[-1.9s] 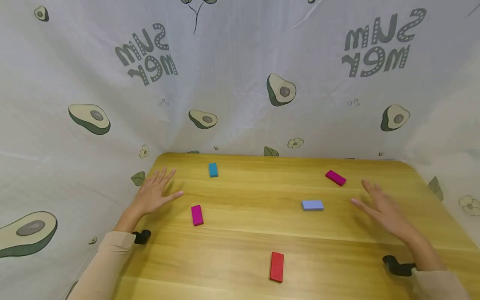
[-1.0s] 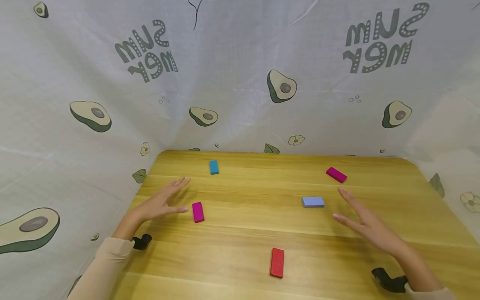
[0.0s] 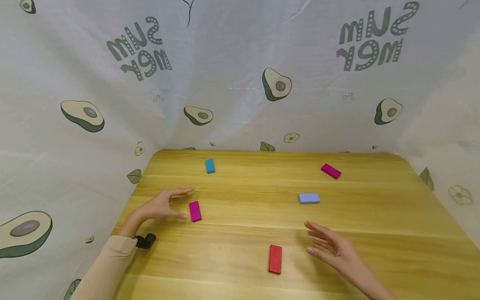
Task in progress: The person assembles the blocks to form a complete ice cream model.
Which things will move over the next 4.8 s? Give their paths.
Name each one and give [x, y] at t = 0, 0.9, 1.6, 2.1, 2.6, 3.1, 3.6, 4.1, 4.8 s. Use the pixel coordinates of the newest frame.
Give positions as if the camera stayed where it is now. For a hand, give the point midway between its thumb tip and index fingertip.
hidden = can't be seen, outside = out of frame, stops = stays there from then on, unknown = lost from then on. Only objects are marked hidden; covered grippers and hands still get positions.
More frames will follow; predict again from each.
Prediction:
red block: [275, 259] [275, 259] [275, 259] [275, 259] [274, 259] [274, 258] [276, 254] [276, 252] [276, 245]
magenta block: [195, 212] [195, 212] [195, 212] [195, 212] [195, 211] [196, 212] [198, 211] [200, 210] [204, 208]
right hand: [317, 236] [302, 252] [293, 258] [288, 260] [286, 262] [286, 262] [287, 258] [287, 256] [287, 248]

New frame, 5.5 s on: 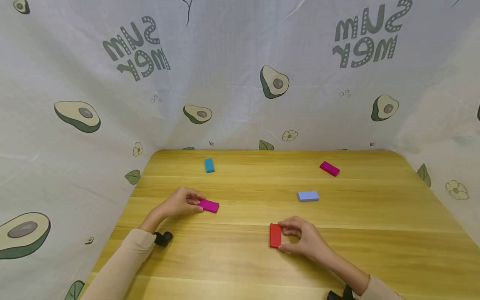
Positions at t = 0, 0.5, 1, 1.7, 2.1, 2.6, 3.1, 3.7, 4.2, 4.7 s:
red block: [275, 236] [274, 230] [273, 228] [272, 227] [272, 227] [272, 227] [272, 226] [267, 224] [264, 223] [262, 223]
magenta block: [209, 206] [211, 205] [212, 204] [217, 203] [222, 203] [227, 205] [232, 204] [239, 204] [245, 204] [249, 206]
left hand: [212, 206] [213, 205] [214, 205] [221, 204] [225, 204] [230, 206] [235, 206] [242, 206] [249, 207] [253, 208]
right hand: [287, 238] [287, 232] [287, 229] [286, 228] [286, 228] [286, 228] [285, 228] [280, 225] [278, 224] [275, 224]

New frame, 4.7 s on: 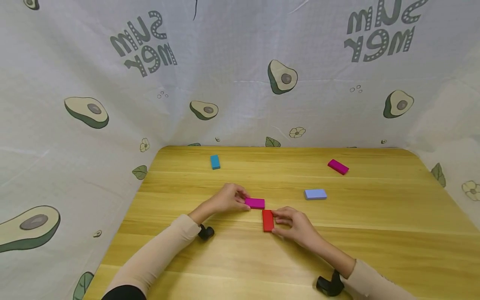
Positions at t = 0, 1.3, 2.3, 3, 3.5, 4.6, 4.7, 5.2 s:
right hand: [281, 223] [276, 222] [280, 217] [305, 194] [320, 184] [327, 189] [328, 191] [331, 192]

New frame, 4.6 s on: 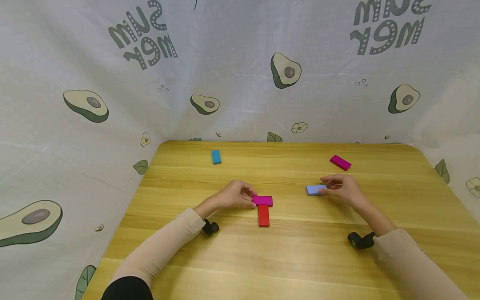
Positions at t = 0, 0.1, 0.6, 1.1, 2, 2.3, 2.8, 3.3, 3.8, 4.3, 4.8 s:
pale lavender-blue block: [317, 190] [317, 190] [317, 190] [317, 190] [315, 189] [312, 189] [307, 189] [298, 189] [292, 190] [284, 191] [279, 192]
right hand: [330, 186] [331, 187] [333, 189] [334, 189] [331, 189] [329, 189] [323, 190] [314, 191] [308, 192] [299, 193] [295, 193]

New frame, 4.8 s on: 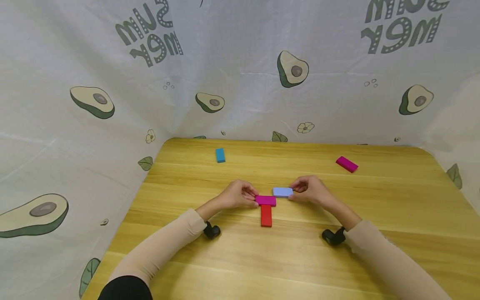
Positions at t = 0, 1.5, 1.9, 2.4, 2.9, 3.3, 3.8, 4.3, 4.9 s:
pale lavender-blue block: [283, 193] [274, 191] [274, 191] [271, 192] [268, 191] stops
right hand: [299, 195] [291, 193] [290, 193] [287, 193] [285, 193] stops

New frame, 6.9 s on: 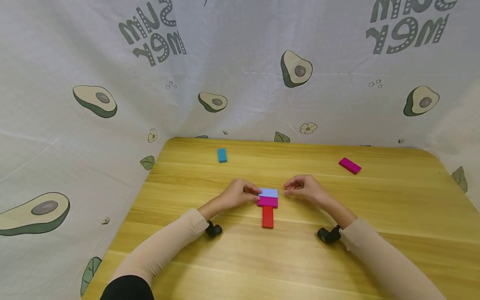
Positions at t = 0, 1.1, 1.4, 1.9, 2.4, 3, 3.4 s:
right hand: [294, 191] [337, 167] [348, 161] [363, 161] [368, 166] stops

